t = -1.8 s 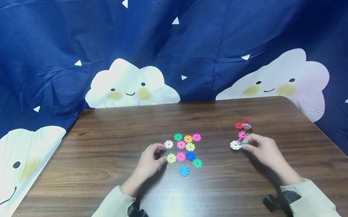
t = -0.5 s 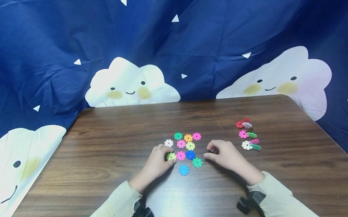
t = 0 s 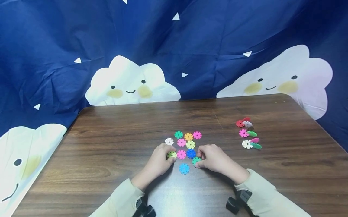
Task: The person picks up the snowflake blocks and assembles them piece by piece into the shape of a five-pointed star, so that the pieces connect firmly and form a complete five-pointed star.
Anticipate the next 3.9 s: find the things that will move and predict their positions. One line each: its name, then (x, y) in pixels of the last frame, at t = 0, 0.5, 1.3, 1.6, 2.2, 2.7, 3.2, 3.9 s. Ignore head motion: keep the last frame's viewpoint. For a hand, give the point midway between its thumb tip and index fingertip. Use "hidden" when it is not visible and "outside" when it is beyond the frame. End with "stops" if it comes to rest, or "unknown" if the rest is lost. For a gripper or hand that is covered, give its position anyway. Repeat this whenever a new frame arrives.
yellow snowflake block: (172, 155) (173, 154) (180, 156) (186, 156) (187, 158) (187, 162) (185, 157) (179, 150)
green snowflake block: (197, 161) (195, 160) (197, 153) (196, 150) (194, 153) (191, 156) (190, 149) (182, 143)
left hand: (180, 154) (180, 155) (188, 155) (191, 152) (193, 152) (193, 155) (191, 151) (183, 145)
right hand: (201, 162) (202, 162) (201, 154) (200, 150) (199, 153) (197, 157) (194, 150) (188, 169)

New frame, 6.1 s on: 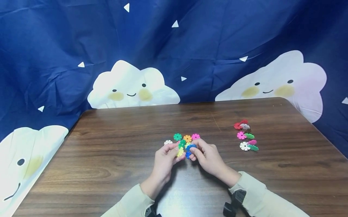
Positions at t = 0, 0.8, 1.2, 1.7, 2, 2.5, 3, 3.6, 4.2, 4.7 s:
yellow snowflake block: (180, 152) (184, 155) (186, 155) (188, 155) (188, 156) (213, 154) (246, 160) (250, 159) stops
green snowflake block: (182, 144) (186, 147) (188, 147) (190, 147) (192, 150) (219, 149) (252, 155) (256, 155) stops
light blue snowflake block: (191, 149) (191, 150) (192, 152) (195, 151) (196, 154) (222, 153) (255, 159) hidden hidden (260, 161)
left hand: (184, 147) (188, 150) (189, 149) (192, 149) (192, 153) (177, 145) (174, 143) stops
right hand: (194, 148) (194, 152) (195, 154) (197, 154) (198, 156) (224, 157) (257, 162) (255, 156) (206, 141) (198, 137)

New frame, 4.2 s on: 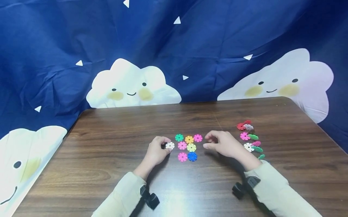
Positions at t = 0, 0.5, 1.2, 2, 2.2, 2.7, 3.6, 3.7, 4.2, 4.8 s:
white snowflake block: (170, 145) (170, 146) (171, 145) (175, 144) (178, 143) (182, 144) (186, 146) (186, 146) (187, 149) (186, 151)
pink snowflake block: (198, 138) (198, 138) (200, 140) (201, 139) (199, 139) (194, 141) (194, 142) (194, 142) (194, 145) (193, 147)
left hand: (175, 146) (174, 146) (175, 146) (180, 142) (183, 142) (188, 143) (191, 144) (191, 144) (189, 149) (188, 151)
right hand: (209, 143) (200, 137) (202, 140) (205, 138) (204, 138) (199, 141) (200, 142) (200, 143) (198, 146) (197, 148)

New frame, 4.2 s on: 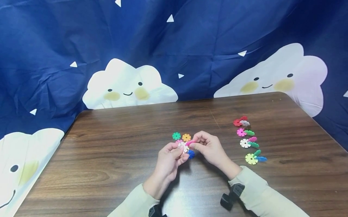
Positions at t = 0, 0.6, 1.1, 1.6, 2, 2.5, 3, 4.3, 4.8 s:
white snowflake block: (184, 147) (182, 149) (183, 147) (184, 146) (183, 148) (181, 150) (181, 151) (181, 150) (178, 144)
pink snowflake block: (190, 143) (189, 145) (191, 143) (192, 145) (191, 146) (189, 147) (189, 148) (187, 146) (183, 139)
right hand: (195, 144) (193, 146) (192, 145) (193, 146) (193, 148) (192, 150) (191, 152) (190, 148) (195, 137)

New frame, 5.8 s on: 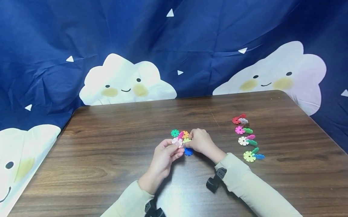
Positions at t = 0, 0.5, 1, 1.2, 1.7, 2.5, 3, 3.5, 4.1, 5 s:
white snowflake block: (177, 142) (176, 142) (177, 143) (177, 143) (178, 144) (179, 143) (174, 142) (171, 144) (166, 147) (171, 150)
pink snowflake block: (181, 135) (179, 135) (179, 135) (180, 135) (181, 136) (182, 136) (181, 136) (179, 137) (175, 141) (178, 142)
yellow snowflake block: (187, 141) (187, 140) (186, 138) (186, 138) (186, 142) (186, 142) (184, 144) (183, 145) (177, 149) (181, 151)
left hand: (182, 144) (181, 144) (180, 142) (181, 142) (182, 144) (183, 141) (183, 133) (183, 135) (177, 140) (183, 143)

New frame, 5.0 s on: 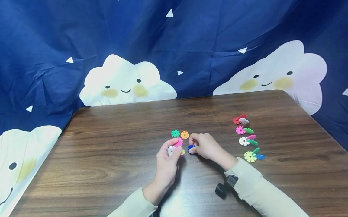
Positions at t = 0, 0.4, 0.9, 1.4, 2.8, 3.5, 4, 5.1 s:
yellow snowflake block: (250, 157) (250, 157) (250, 157) (250, 157) hidden (250, 156) (252, 155) (237, 142)
light blue snowflake block: (260, 157) (260, 157) (260, 157) (260, 157) (260, 157) hidden hidden (245, 144)
dark blue snowflake block: (192, 148) (193, 142) (191, 139) (190, 142) stops
right hand: (194, 149) (196, 141) (195, 139) (194, 142) (217, 139) (251, 151) (253, 154) (237, 143)

